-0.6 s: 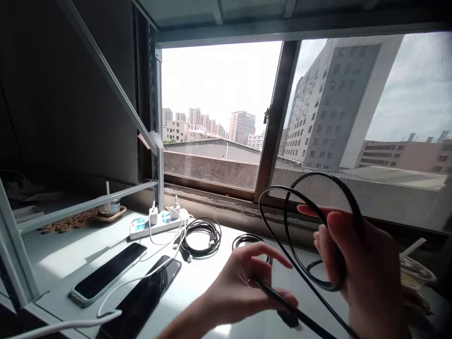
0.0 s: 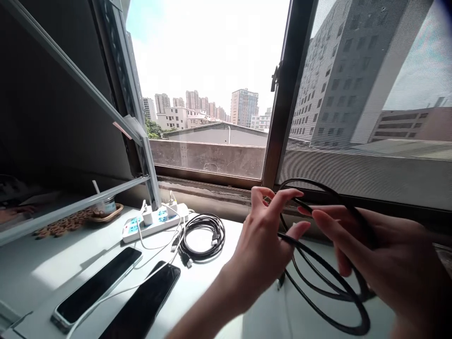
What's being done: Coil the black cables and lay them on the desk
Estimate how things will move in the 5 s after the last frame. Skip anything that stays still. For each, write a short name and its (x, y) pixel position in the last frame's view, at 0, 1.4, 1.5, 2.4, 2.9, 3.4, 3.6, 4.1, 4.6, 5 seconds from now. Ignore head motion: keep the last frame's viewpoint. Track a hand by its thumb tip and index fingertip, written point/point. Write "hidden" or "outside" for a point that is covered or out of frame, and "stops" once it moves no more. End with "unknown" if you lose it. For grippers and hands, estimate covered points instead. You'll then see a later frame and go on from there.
thick black cable: (323, 252) (286, 242) (291, 238) (312, 218) (283, 204) (299, 220) (295, 229) (298, 231) (294, 263) (288, 262)
left hand: (307, 227)/(306, 199) (261, 190)/(265, 183) (260, 192)/(264, 184) (290, 213)/(303, 228) (255, 184)/(252, 197) (276, 201)/(269, 214) (279, 205)/(265, 215) (270, 189)/(270, 196) (282, 202)/(258, 226) (273, 195)/(266, 223)
right hand: (319, 218)/(311, 221) (311, 218)/(297, 206) (320, 215)/(302, 213) (374, 236)/(362, 218) (303, 206)/(323, 164) (331, 200)/(337, 174) (320, 197)/(309, 180) (317, 197)/(306, 187) (303, 218)/(289, 191) (290, 210)/(287, 205)

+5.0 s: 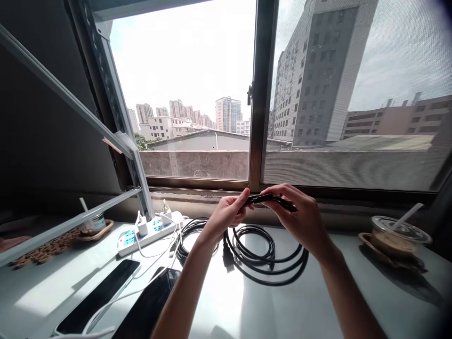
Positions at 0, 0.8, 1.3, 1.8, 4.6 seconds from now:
thick black cable: (267, 238) (259, 225) (257, 235) (259, 244) (265, 249)
left hand: (252, 190)/(250, 213) (247, 196)/(240, 195) (246, 227)/(243, 219) (250, 229)/(247, 226) outside
right hand: (266, 200)/(264, 196) (268, 204)/(265, 189) (267, 215)/(268, 212) (266, 228)/(269, 226) (289, 248)/(291, 251)

